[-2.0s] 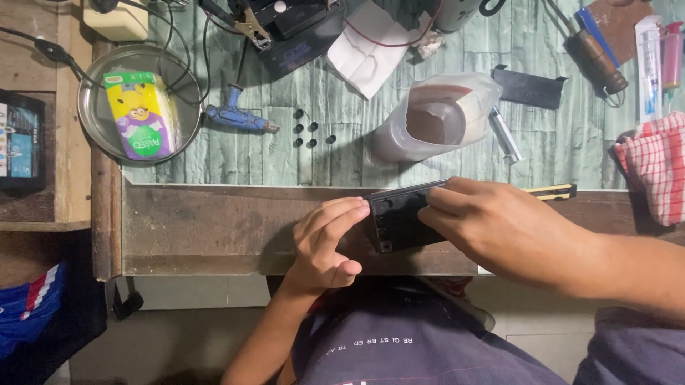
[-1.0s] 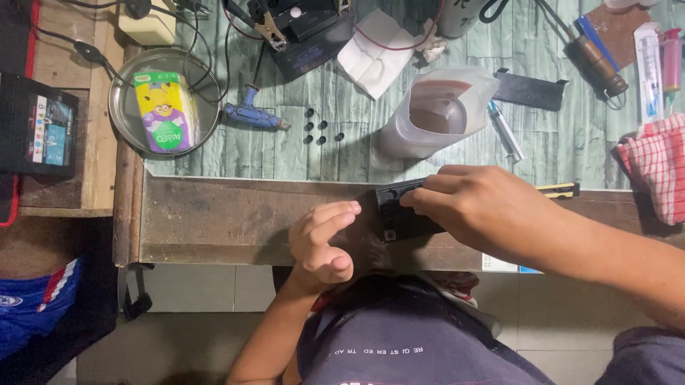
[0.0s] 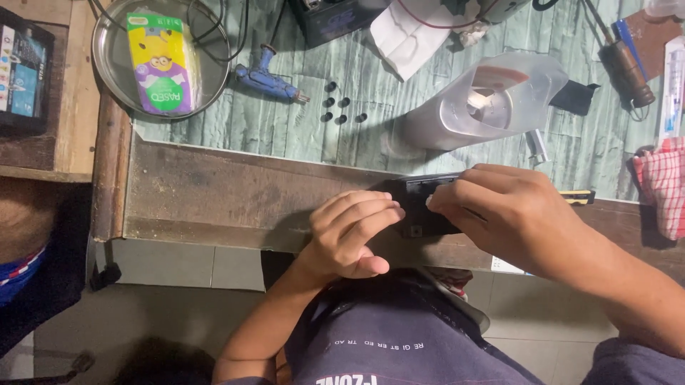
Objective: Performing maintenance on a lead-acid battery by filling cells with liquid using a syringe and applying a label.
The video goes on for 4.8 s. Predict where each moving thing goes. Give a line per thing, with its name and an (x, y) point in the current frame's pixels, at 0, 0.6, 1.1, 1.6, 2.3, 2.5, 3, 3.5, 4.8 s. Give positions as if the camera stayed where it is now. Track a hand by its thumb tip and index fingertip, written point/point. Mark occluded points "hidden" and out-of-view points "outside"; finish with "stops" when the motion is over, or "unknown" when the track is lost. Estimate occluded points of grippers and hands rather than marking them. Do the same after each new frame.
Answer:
black lead-acid battery with six filler holes: (433, 205) (433, 205) (445, 206) (438, 209) (448, 206) stops
crumpled white tissue wad: (430, 200) (416, 202) (560, 198) (521, 214) (489, 277) (479, 298) (467, 303) (465, 299) (525, 280)
left hand: (381, 274)/(398, 213) (385, 278)/(400, 216) (426, 268)/(427, 203) (446, 237)/(424, 202) (487, 290)/(489, 274) (472, 302)/(472, 284) (453, 300)/(462, 286) (456, 303)/(441, 290) (499, 289)/(509, 275)
right hand: (438, 204)/(443, 208) (428, 202)/(432, 212) (528, 219)/(562, 202) (522, 218)/(522, 207) (496, 294)/(492, 281) (493, 304)/(478, 289) (476, 319)/(462, 278) (479, 306)/(480, 299) (570, 276)/(536, 277)

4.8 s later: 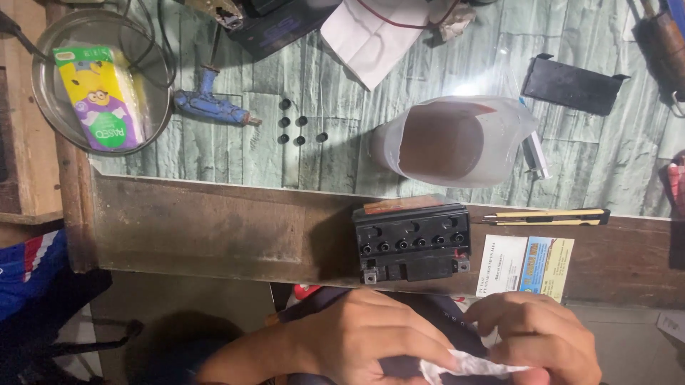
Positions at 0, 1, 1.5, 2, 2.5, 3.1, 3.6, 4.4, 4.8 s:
crumpled white tissue wad: (471, 365) (480, 268) (473, 248) (471, 245) (442, 234) (449, 232) (455, 222) (464, 245) (502, 239)
left hand: (434, 380)/(452, 358) (397, 284)/(361, 231) (407, 293)/(363, 252) (406, 292)/(366, 251) (405, 295)/(368, 253) (408, 299)/(369, 255) (408, 298)/(372, 252) stops
right hand: (521, 372)/(494, 350) (492, 269)/(484, 264) (458, 238)/(457, 231) (456, 252)/(447, 234) (452, 229)/(441, 224) (460, 252)/(453, 237) (480, 255)/(451, 234) (478, 257)/(484, 248) (514, 244)/(509, 229)

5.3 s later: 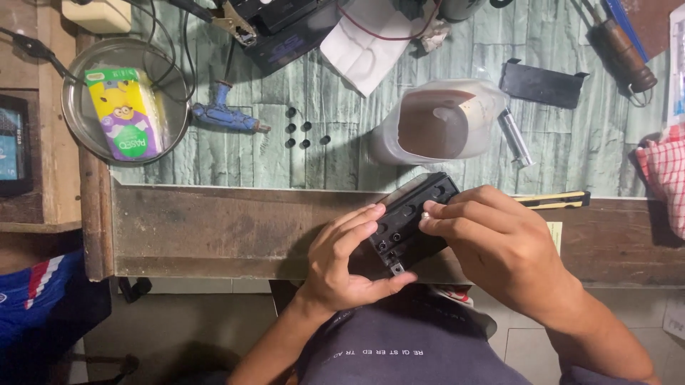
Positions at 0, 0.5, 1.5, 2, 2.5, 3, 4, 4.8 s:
crumpled white tissue wad: (426, 218) (389, 235) (511, 261) (389, 277) (418, 333) (438, 285) (400, 256) (410, 271)
left hand: (415, 275)/(374, 226) (413, 275)/(370, 222) (405, 310)/(355, 277) (383, 309)/(367, 295) (403, 344)/(387, 328) (442, 355)/(432, 364) (385, 356)/(370, 344) (363, 288)/(354, 282)
right hand: (442, 224)/(427, 226) (404, 246)/(389, 245) (497, 262)/(521, 254) (398, 286)/(394, 277) (450, 337)/(452, 322) (430, 296)/(448, 279) (418, 290)/(389, 259) (417, 282)/(389, 264)

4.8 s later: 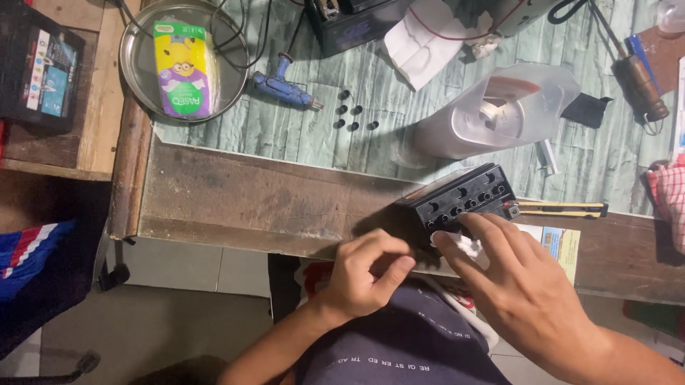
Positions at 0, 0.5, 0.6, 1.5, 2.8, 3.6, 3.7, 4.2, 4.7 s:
crumpled white tissue wad: (462, 247) (468, 241) (472, 243) (448, 241) (524, 204) (517, 202) (518, 199) (511, 206) (508, 202)
left hand: (412, 262)/(400, 257) (448, 250)/(414, 192) (446, 249)/(415, 193) (447, 252)/(417, 192) (452, 252)/(440, 231) (448, 254)/(426, 230) (449, 254)/(425, 231) (454, 250)/(429, 235) (458, 254)/(427, 229)
right hand: (467, 259)/(442, 238) (462, 259)/(443, 238) (471, 259)/(442, 237) (452, 262)/(446, 243) (523, 202)/(521, 202) (514, 212)/(516, 200) (511, 228)/(515, 207) (517, 245)/(505, 212) (521, 232)/(500, 202)

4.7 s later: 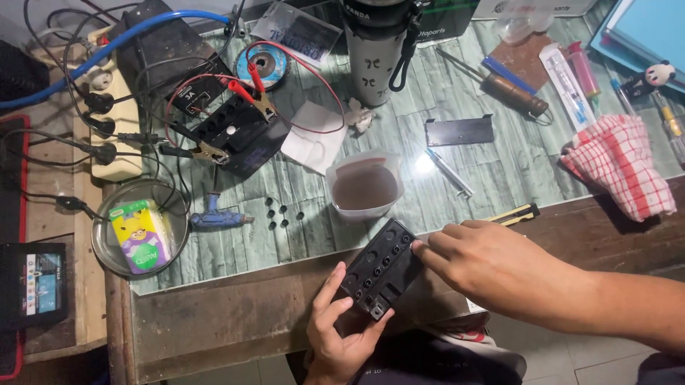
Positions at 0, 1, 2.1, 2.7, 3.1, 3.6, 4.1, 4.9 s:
crumpled white tissue wad: (417, 246) hidden (479, 150) stops
small black rubber cell cap: (300, 216) (300, 216) (431, 317) (442, 283) (408, 252) hidden hidden (419, 254)
left hand: (393, 310)/(348, 301) (358, 321)/(312, 236) (423, 330)/(423, 315) (392, 309)/(382, 294) (286, 220)/(283, 219) (295, 219)/(292, 211) (267, 205)/(265, 199) (290, 206)/(283, 201)

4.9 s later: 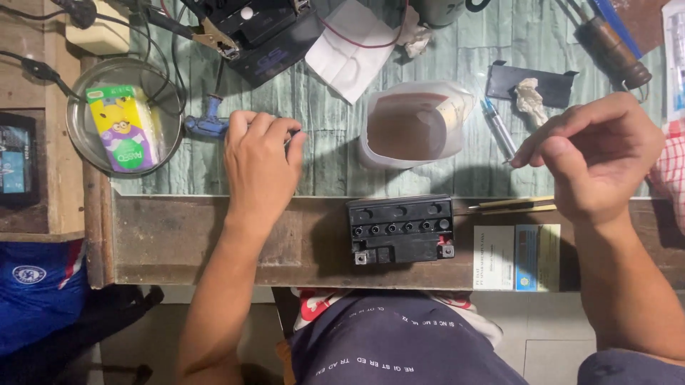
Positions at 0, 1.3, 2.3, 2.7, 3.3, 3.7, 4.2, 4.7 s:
small black rubber cell cap: (293, 153) (293, 153) (293, 153) (300, 152) (411, 232) stops
left hand: (303, 135)/(296, 128) (423, 218)/(478, 207) (279, 159)/(283, 146) (296, 156)/(300, 150) (395, 226)/(405, 227) (395, 218)/(393, 248) (406, 225)/(416, 229) (299, 178)/(290, 180)
right hand: (547, 135)/(560, 135) (559, 244)/(524, 210) (543, 220)/(516, 203) (540, 198)/(511, 201) (531, 196)/(509, 201) (529, 205)/(506, 206) (506, 205)/(491, 212) (503, 206)/(492, 212)

